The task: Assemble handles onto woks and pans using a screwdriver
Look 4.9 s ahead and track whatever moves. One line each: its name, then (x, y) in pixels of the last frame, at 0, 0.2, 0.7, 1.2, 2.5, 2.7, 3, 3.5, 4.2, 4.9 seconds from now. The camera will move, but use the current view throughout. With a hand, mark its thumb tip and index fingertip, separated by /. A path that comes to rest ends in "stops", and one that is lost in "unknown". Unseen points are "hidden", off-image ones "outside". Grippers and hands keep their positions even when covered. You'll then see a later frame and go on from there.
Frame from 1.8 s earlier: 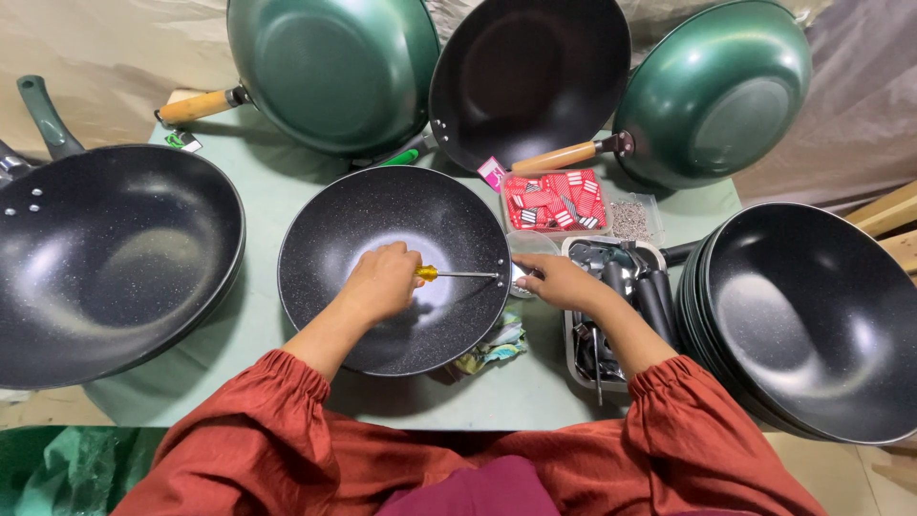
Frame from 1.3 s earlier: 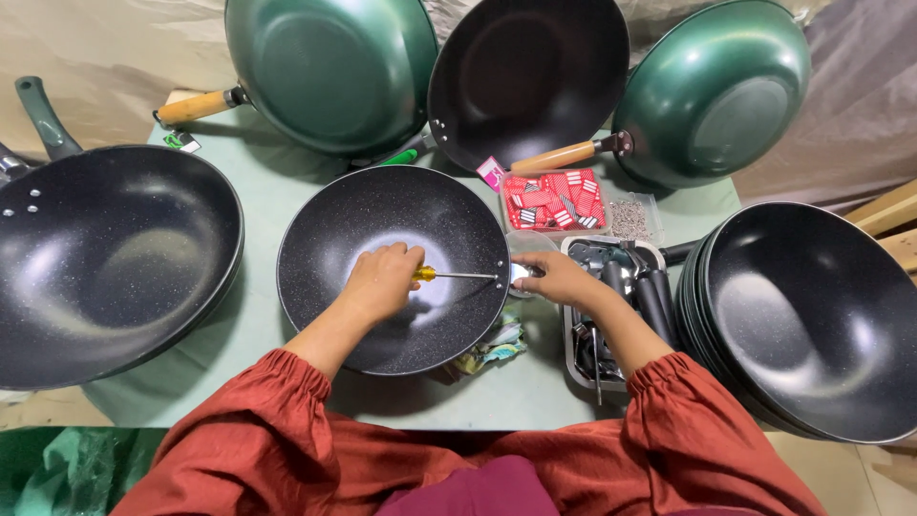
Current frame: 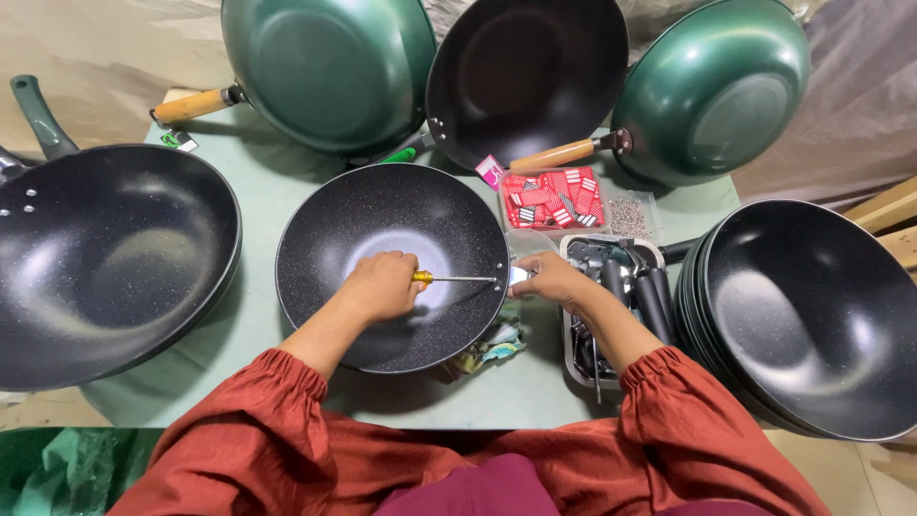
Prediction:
left hand: (422, 284)/(411, 274) (418, 285)/(412, 268) (418, 286)/(411, 274) (417, 288)/(411, 276) (411, 285)/(414, 264) (410, 275)/(416, 259) (414, 284)/(416, 265) (422, 272)/(420, 260) stops

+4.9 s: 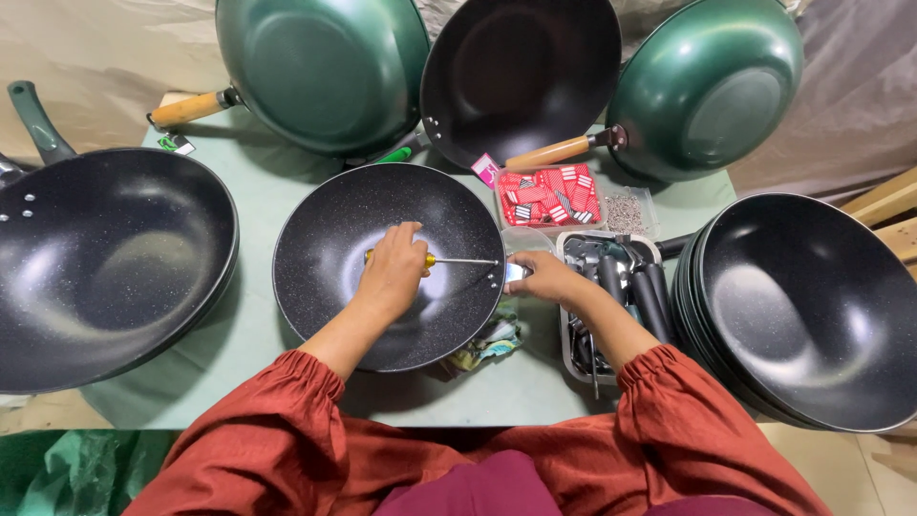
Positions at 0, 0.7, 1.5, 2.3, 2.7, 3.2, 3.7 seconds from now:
yellow-handled screwdriver: (431, 259) (432, 257) (433, 257) (427, 269) (475, 297) (504, 386) (521, 350)
left hand: (421, 271)/(416, 255) (421, 269)/(415, 255) (415, 268)/(415, 250) (418, 282)/(417, 263) (481, 315)/(472, 302) (523, 387)/(502, 393) (538, 355)/(513, 345)
right hand: (499, 290)/(499, 271) (500, 290)/(499, 273) (498, 290)/(497, 271) (497, 288)/(498, 265) (514, 281)/(518, 249) (520, 374)/(527, 366) (560, 285)/(561, 285)

